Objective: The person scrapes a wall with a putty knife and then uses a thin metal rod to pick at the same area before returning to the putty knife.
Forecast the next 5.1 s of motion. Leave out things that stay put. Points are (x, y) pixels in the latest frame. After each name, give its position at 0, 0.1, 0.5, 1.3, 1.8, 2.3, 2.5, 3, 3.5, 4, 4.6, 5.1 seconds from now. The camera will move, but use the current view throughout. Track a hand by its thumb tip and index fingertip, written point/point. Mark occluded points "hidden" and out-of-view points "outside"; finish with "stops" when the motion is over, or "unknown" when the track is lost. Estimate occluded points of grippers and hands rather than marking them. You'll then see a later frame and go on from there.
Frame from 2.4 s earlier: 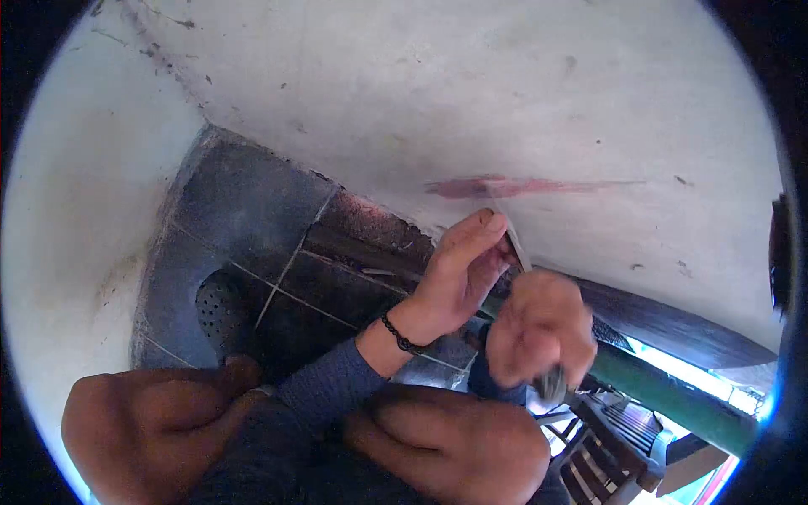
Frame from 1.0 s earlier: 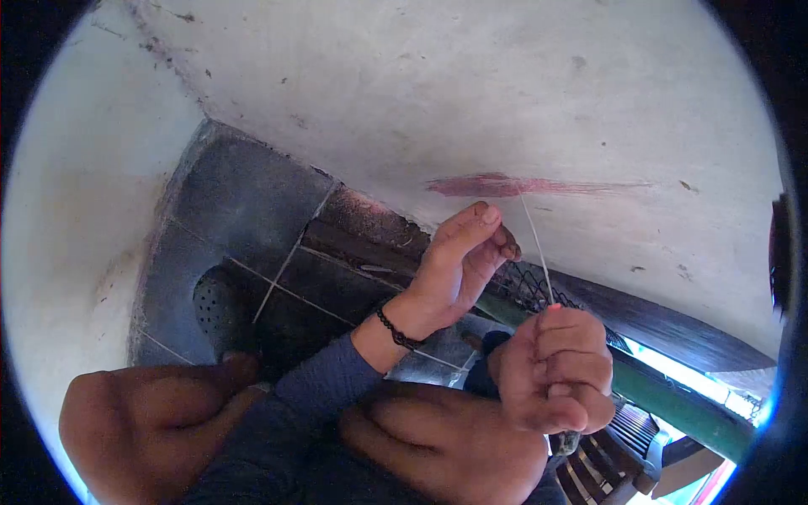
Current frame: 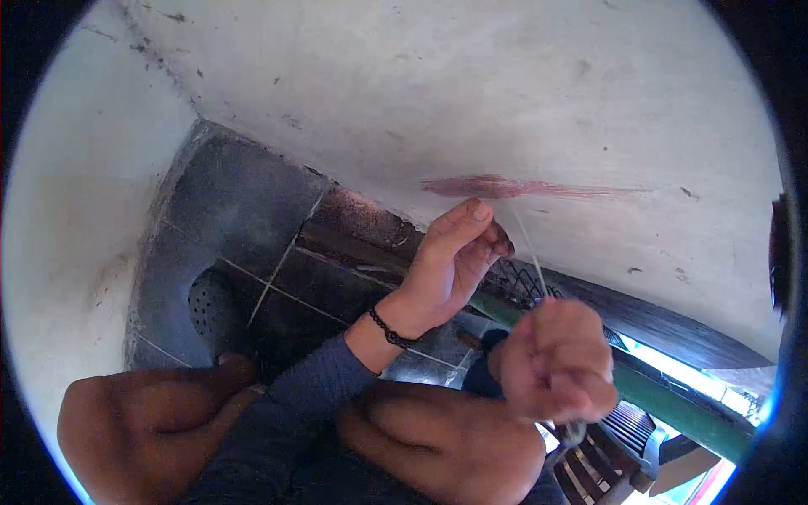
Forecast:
putty knife with black and orange handle: (542, 283) (548, 279) (536, 271) (529, 273) (549, 293) (546, 292) (541, 282) (512, 257) (515, 257) (517, 271) (540, 295) (527, 282)
left hand: (473, 201)/(488, 229) (470, 201)/(482, 230) (471, 199)/(483, 228) (461, 194)/(481, 234) (468, 206)/(483, 246) (465, 206)/(483, 246) (463, 201)/(479, 240) (462, 201)/(478, 240) (452, 193)/(468, 231) (454, 194)/(469, 228) (461, 197)/(475, 237) (452, 193)/(466, 230)
right hand: (574, 413)/(563, 371) (577, 398)/(565, 350) (577, 396)/(559, 353) (546, 409)/(542, 359) (567, 448)/(559, 398) (559, 441)/(553, 389) (554, 425)/(553, 372) (546, 389)/(537, 338) (542, 383)/(538, 354) (499, 409)/(513, 362) (546, 420)/(539, 375) (524, 425)/(532, 375)

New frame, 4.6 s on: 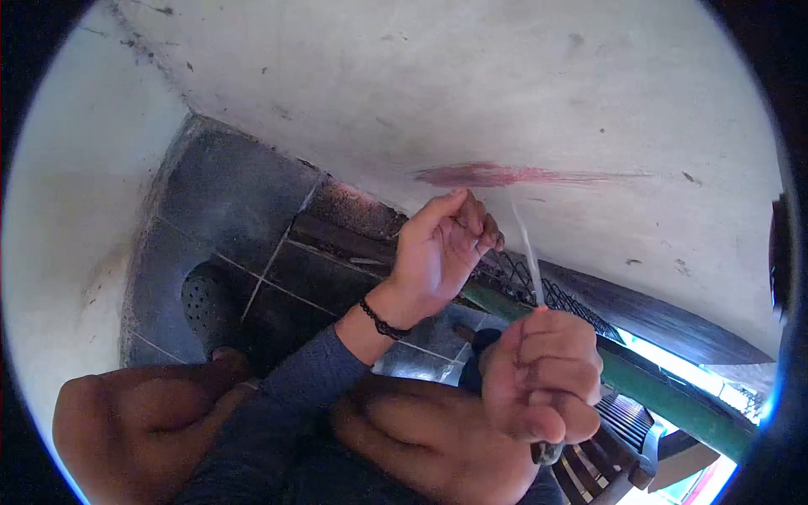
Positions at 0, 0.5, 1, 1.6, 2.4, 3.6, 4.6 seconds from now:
putty knife with black and orange handle: (538, 285) (524, 271) (540, 278) (530, 267) (526, 255) (540, 282) (531, 269)
left hand: (454, 185)/(468, 225) (445, 180)/(460, 218) (446, 184)/(462, 220) (437, 180)/(453, 219) (439, 178)/(454, 219) (437, 179)/(454, 217) (472, 237)/(487, 249)
right hand: (544, 418)/(537, 370) (520, 425)/(530, 370) (547, 431)/(545, 378) (536, 386)/(535, 352) (532, 385)/(535, 345) (537, 411)/(542, 369) (566, 403)/(564, 346)

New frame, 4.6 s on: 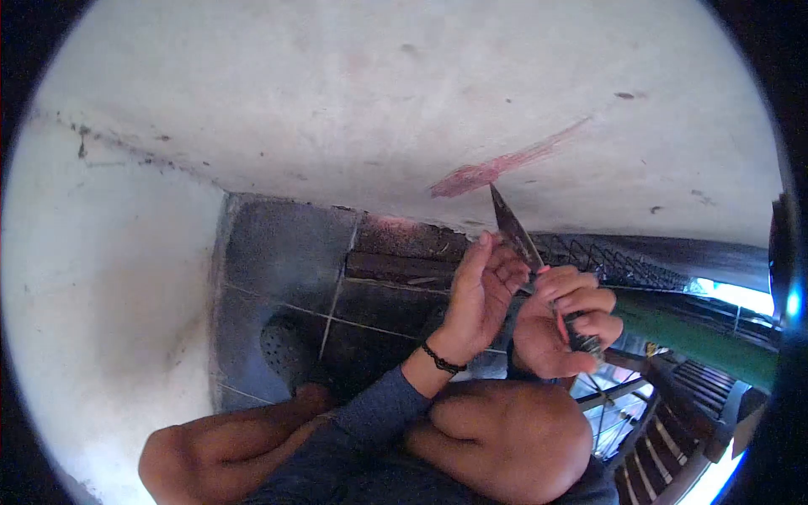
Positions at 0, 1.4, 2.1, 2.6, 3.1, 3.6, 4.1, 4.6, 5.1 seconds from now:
putty knife with black and orange handle: (528, 252) (493, 237) (479, 218) (501, 216) (497, 220) (490, 219) stops
left hand: (481, 235)/(503, 242) (451, 236)/(442, 226) (467, 215)/(469, 227) (483, 213)/(482, 220) (479, 210)/(480, 223) stops
right hand: (594, 384)/(582, 323) (482, 246)/(460, 255) (480, 221)/(471, 217) (497, 221)/(488, 211) (493, 224)/(485, 214) (490, 223)/(481, 216) (487, 227)/(480, 220) (495, 228)/(486, 224) (490, 224)/(483, 218)

